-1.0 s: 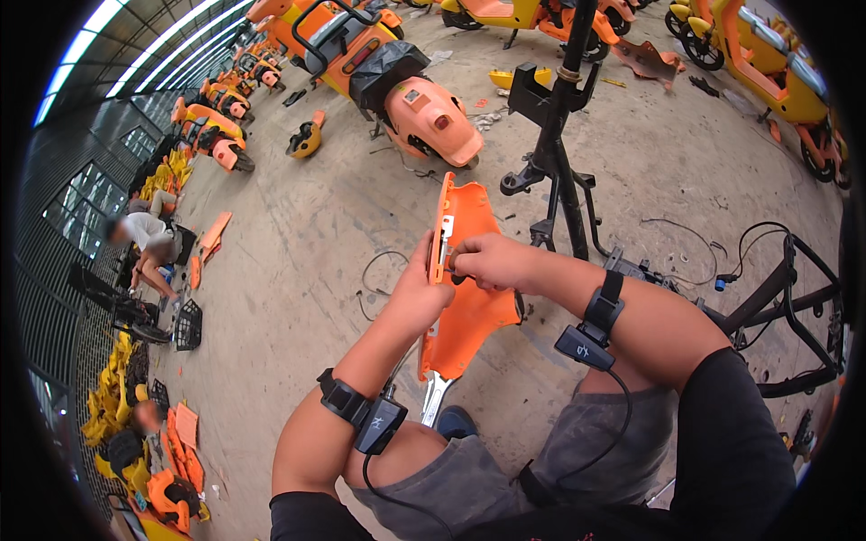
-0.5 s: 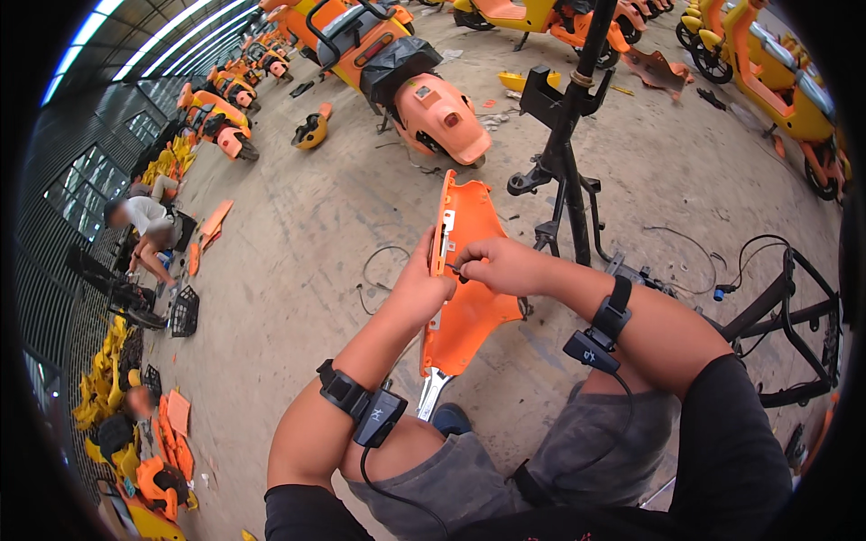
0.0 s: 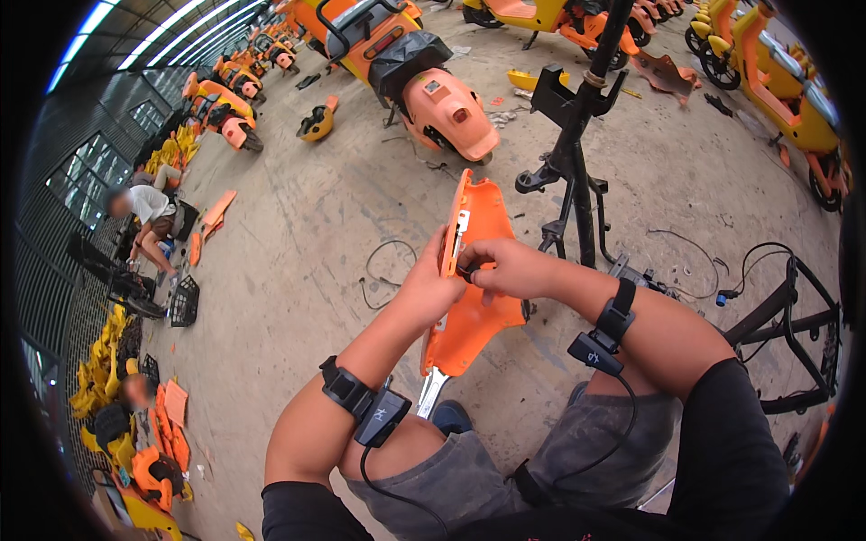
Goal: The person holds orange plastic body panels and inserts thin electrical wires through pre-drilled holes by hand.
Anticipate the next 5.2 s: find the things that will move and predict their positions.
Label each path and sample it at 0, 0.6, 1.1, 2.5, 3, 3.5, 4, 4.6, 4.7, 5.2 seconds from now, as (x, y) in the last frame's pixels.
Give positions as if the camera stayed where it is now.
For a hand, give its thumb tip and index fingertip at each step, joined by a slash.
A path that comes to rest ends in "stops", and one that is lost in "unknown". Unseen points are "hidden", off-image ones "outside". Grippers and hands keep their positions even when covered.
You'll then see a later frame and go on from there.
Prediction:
small black hand tool: (467, 270) (475, 267) (471, 257) (479, 275) (474, 263) (462, 263) (467, 281) (474, 297) (466, 290) (472, 264)
right hand: (472, 278)/(462, 270) (459, 283)/(471, 274) (469, 272)/(464, 261) (463, 255)/(462, 273) (463, 275)/(469, 257) (461, 266)/(466, 255) (460, 274)/(460, 278) (466, 291)/(458, 296) (462, 287)/(460, 290) (467, 277)/(477, 264)

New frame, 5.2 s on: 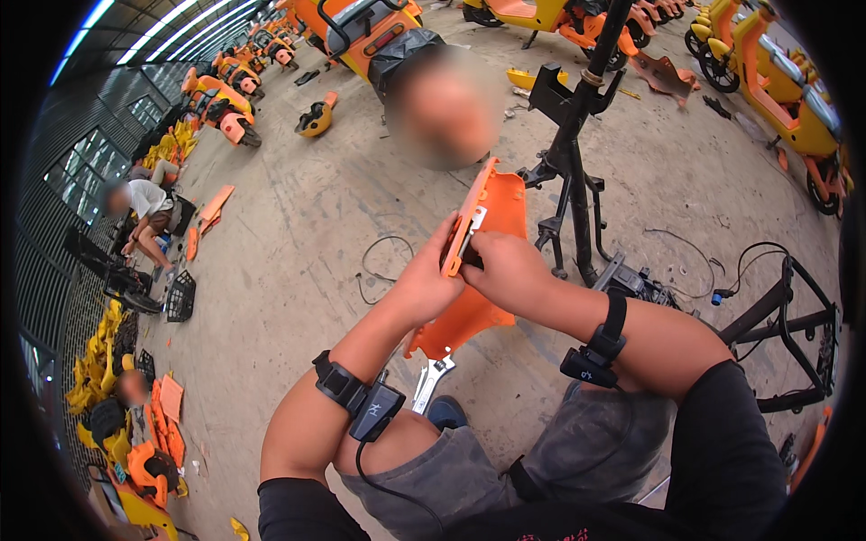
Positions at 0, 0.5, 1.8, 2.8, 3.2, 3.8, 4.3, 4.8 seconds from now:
orange plastic body panel: (471, 293) (462, 294) (472, 295) (468, 300) (473, 302) (471, 297) (469, 295) (454, 302)
small black hand tool: (471, 257) hidden (476, 257) (467, 285) (480, 286) (468, 279) (465, 277) hidden
left hand: (456, 281)/(459, 215) (448, 284)/(444, 220) (449, 283)/(455, 216) (447, 277)/(447, 213) (460, 279)/(456, 214) (456, 281)/(452, 219) (447, 283)/(449, 219) (447, 284)/(449, 232)
right hand: (466, 270)/(475, 258) (461, 265)/(469, 260) (466, 273)/(471, 265) (459, 266)/(457, 279) (464, 263)/(465, 284) (462, 273)/(464, 273) (468, 265)/(465, 264) (460, 284)/(460, 271)

